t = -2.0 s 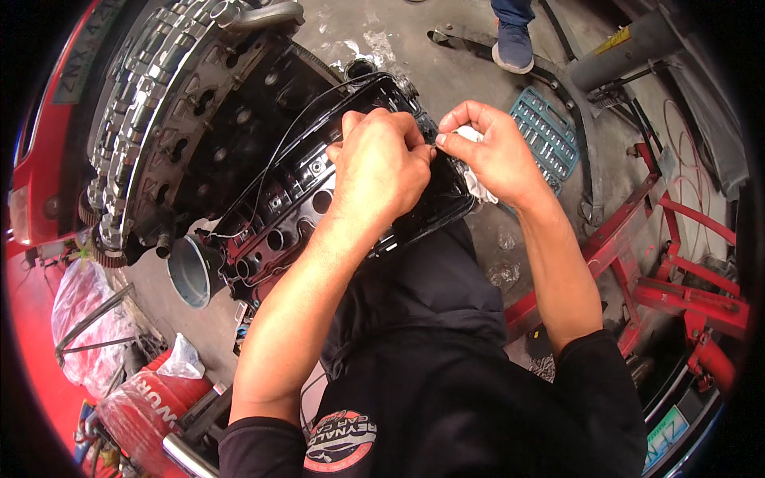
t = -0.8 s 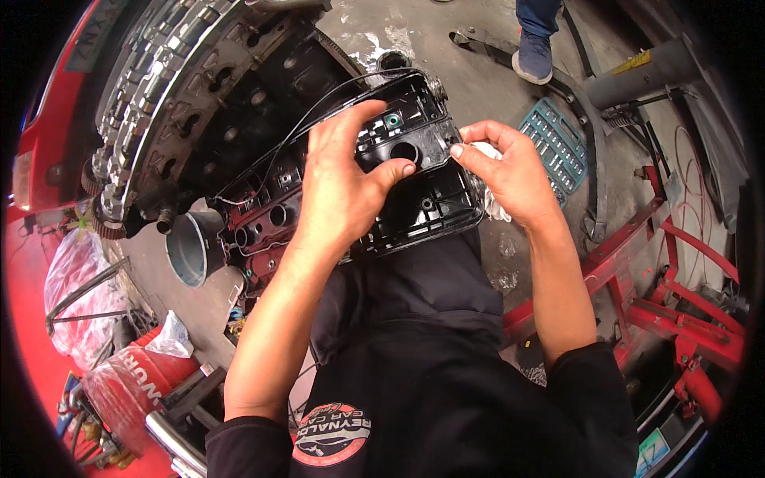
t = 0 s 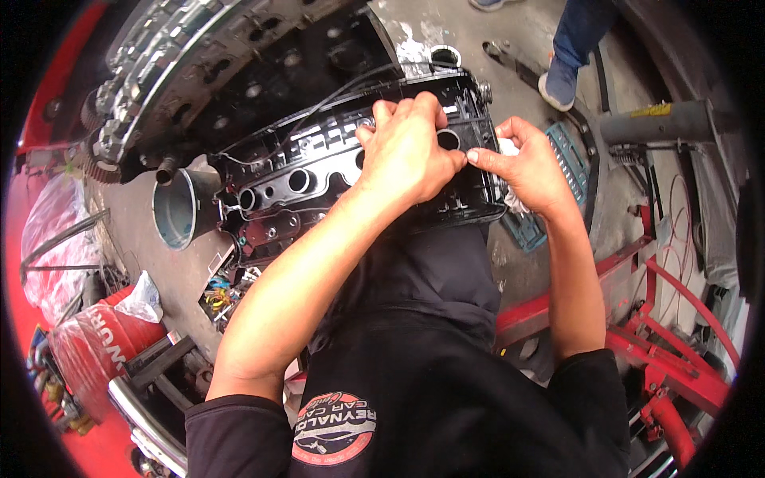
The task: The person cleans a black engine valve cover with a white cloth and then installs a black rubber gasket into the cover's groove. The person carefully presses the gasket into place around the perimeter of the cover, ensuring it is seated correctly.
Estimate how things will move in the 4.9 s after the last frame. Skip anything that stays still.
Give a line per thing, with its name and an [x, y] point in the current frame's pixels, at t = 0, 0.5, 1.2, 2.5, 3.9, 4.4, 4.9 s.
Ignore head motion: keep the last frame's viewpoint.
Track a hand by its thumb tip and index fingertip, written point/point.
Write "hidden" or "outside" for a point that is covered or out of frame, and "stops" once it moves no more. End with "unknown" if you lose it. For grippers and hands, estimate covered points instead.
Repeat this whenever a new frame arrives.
black engine valve cover: [349, 170] [362, 145] [328, 180] [357, 166] stops
white cloth: [512, 185] [509, 151] [506, 152] [511, 173] [499, 175] [497, 178] [496, 180]
black rubber gasket: [317, 108] [323, 105] [318, 109] [311, 115] [301, 120] [306, 115] [308, 118]
left hand: [456, 161]/[431, 122] [406, 193]/[412, 176] [410, 185]/[422, 167] [368, 199]/[371, 183] [356, 208]/[366, 183] [337, 194]/[348, 180] [350, 190]/[350, 180]
right hand: [472, 156]/[494, 145] [482, 185]/[480, 162] [455, 184]/[452, 168] [440, 201]/[412, 172] [417, 203]/[394, 173] [404, 206]/[378, 179] [404, 208]/[377, 184]

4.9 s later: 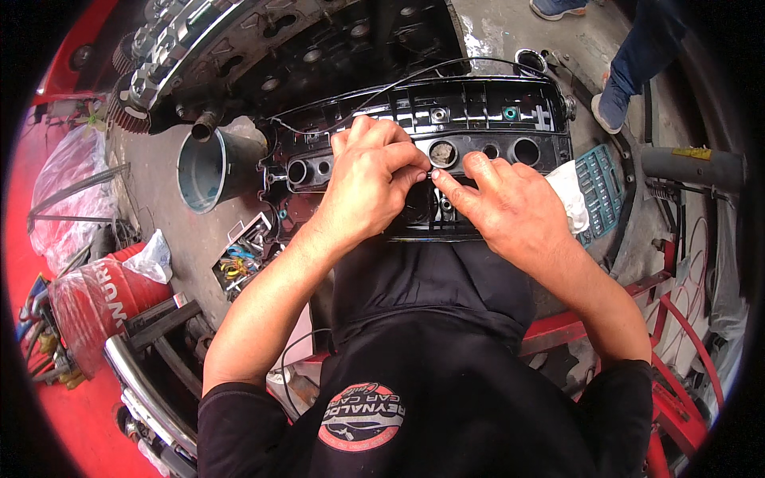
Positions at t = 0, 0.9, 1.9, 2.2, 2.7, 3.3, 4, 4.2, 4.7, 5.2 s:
black engine valve cover: [428, 155] [414, 162] [423, 156] [421, 158] [417, 155] [413, 160] [398, 170] [398, 167] [395, 168] [400, 162]
white cloth: [569, 197] [579, 207] [542, 247] [530, 258] [531, 257] [523, 276] [517, 296] [527, 298] hidden hidden
black rubber gasket: [385, 91] [379, 92] [405, 76] [391, 85] [388, 86] [378, 93] [369, 102] [371, 99] [374, 96] [376, 93]
left hand: [417, 177]/[419, 166] [382, 173]/[380, 164] [390, 162]/[397, 153] [395, 169]/[401, 153] [391, 189]/[413, 162] [380, 198]/[390, 161] [345, 225]/[313, 177] [366, 236]/[329, 183] [323, 199]/[326, 183] [328, 186]/[328, 178]
right hand: [473, 207]/[450, 176] [534, 253]/[523, 200] [557, 208]/[564, 177] [458, 267]/[448, 218] [428, 239]/[424, 193] [463, 317]/[464, 287] [511, 294]/[521, 279] [537, 293]/[541, 290] [409, 268]/[380, 228] [392, 232]/[364, 195]

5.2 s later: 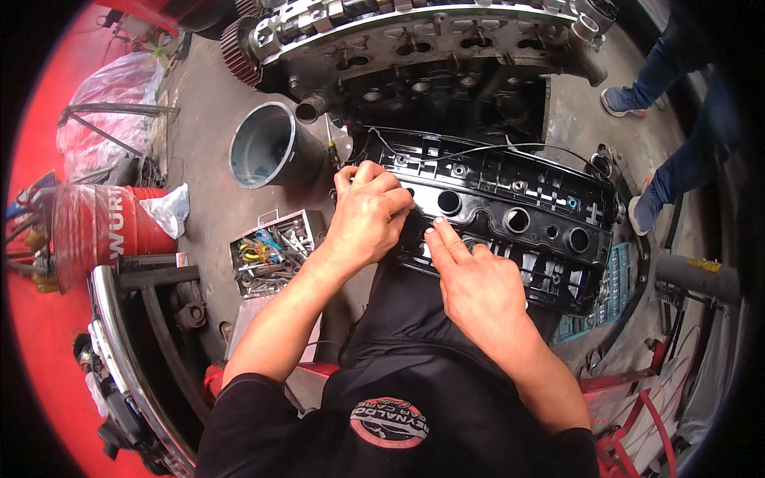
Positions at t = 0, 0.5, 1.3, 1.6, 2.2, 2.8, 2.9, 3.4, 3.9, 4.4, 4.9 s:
white cloth: hidden hidden hidden [521, 302] [513, 305] [510, 305] [511, 306] [510, 305] [509, 307] [500, 299] [514, 318]
left hand: [405, 213]/[409, 206] [400, 226]/[417, 206] [390, 238]/[413, 210] [387, 240]/[401, 213] [417, 232]/[425, 218] [412, 222]/[426, 213] [413, 222]/[424, 214] [421, 218]/[420, 213] [414, 215]/[412, 204] [403, 214]/[401, 206] [380, 237]/[392, 211]
right hand: [452, 273]/[438, 233] [451, 274]/[439, 236] [495, 262]/[485, 221] [452, 282]/[435, 241] [443, 281]/[438, 244] [440, 283]/[441, 260] [439, 284]/[443, 266] [438, 284]/[445, 276] [438, 283]/[443, 270] [428, 279]/[431, 260] [437, 303]/[435, 266]

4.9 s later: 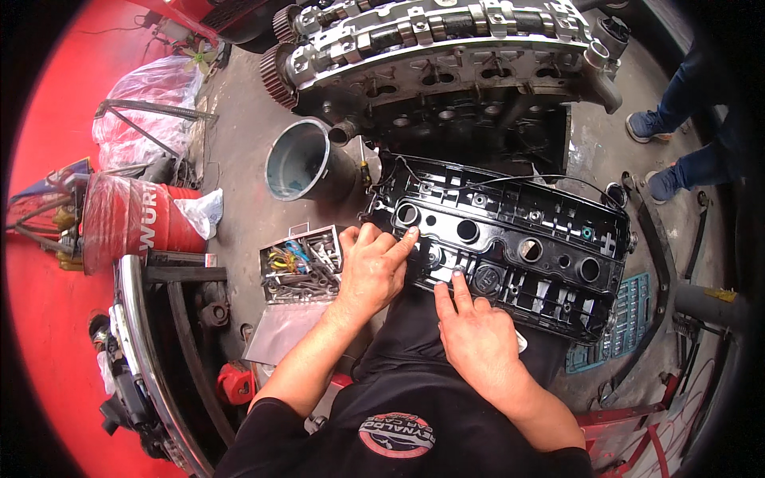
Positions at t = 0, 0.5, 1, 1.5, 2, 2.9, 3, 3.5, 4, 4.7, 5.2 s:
white cloth: [520, 342] [521, 342] [543, 320] [564, 296] [567, 299] [562, 285] [561, 287] [558, 284] [569, 299] [570, 293] [632, 361]
left hand: [400, 256]/[413, 232] [388, 226]/[385, 228] [390, 209]/[394, 193] [394, 202]/[393, 193] [401, 206]/[403, 200] [411, 202]/[406, 189] [408, 207]/[408, 181] [401, 207]/[400, 192] [397, 209]/[398, 200] [427, 204]/[414, 186] [470, 217]/[466, 202]
right hand: [448, 322]/[448, 287] [445, 324]/[445, 287] [459, 327]/[452, 289] [558, 243]/[562, 240] [557, 244]/[563, 243] [552, 232]/[559, 233] [552, 234]/[558, 234] [547, 231]/[551, 232] [555, 249]/[555, 242] [557, 245]/[558, 239] [653, 311]/[662, 296]

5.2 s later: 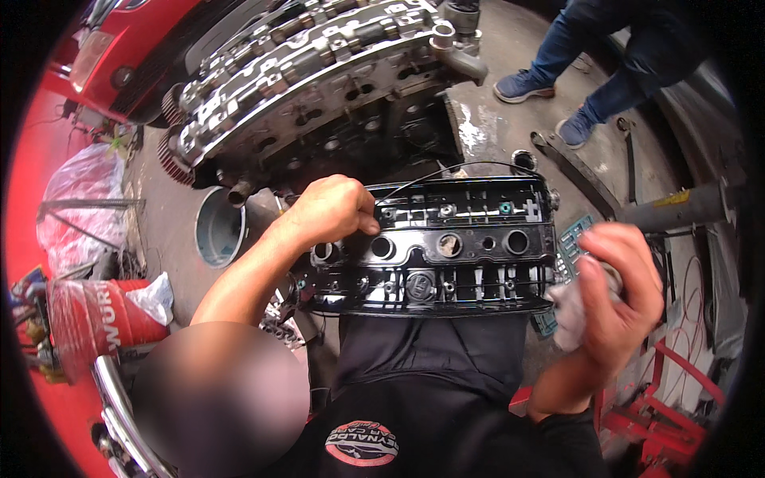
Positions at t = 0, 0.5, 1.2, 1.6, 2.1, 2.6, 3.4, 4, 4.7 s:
black engine valve cover: [421, 249] [424, 251] [426, 245] [438, 247] [429, 245] [441, 246] [411, 248] [416, 247] [419, 247]
white cloth: [574, 308] [539, 327] [532, 325] [532, 326] [564, 277] [442, 215] [300, 233] [323, 261] [359, 257]
black rubber gasket: [412, 182] [434, 170] [436, 165] [426, 166] [411, 180] stops
left hand: [376, 231]/[369, 220] [455, 231]/[440, 217] [461, 230]/[443, 215] [508, 225]/[500, 207] [546, 269]/[567, 239] [427, 234]/[443, 224] [296, 257]/[308, 232] [337, 282]/[333, 259] [381, 280]/[374, 261]
right hand: [577, 253]/[580, 236] [547, 274]/[552, 263] [539, 274]/[545, 265] [539, 274]/[545, 265] [577, 317]/[592, 251] [537, 241]/[551, 218] stops

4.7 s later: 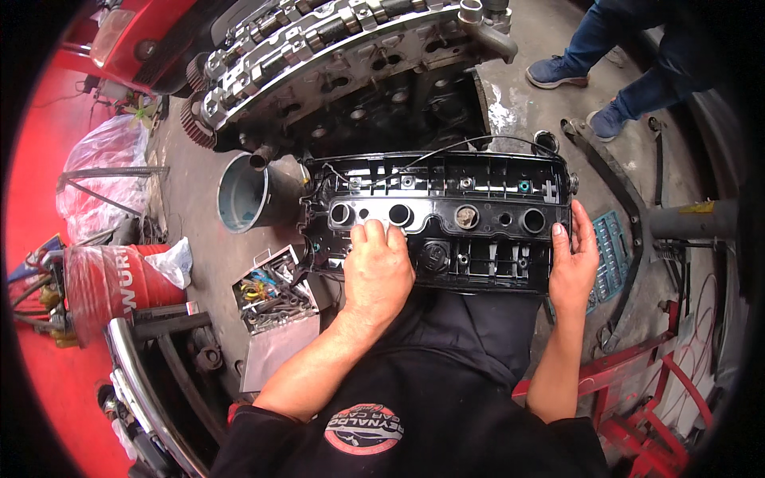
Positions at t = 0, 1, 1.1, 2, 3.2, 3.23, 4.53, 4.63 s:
black engine valve cover: [435, 220] [442, 214] [438, 213] [456, 213] [450, 219] [471, 225] [457, 228] [459, 229]
white cloth: [375, 227] [477, 230] [498, 217] [586, 305] [465, 174] [483, 176] [539, 192] hidden
left hand: [396, 252]/[390, 232] [486, 251]/[488, 237] [509, 246]/[509, 236] [490, 329]/[510, 296] [448, 199]/[465, 179] [464, 202]/[483, 182] [539, 200]/[532, 191] [539, 204]/[536, 195]
right hand: [558, 227]/[572, 204] [552, 226]/[564, 203] [557, 225]/[565, 203] [582, 305]/[598, 269] [569, 239]/[578, 219] [567, 233]/[574, 216] [553, 233]/[569, 226] [548, 234]/[566, 227]

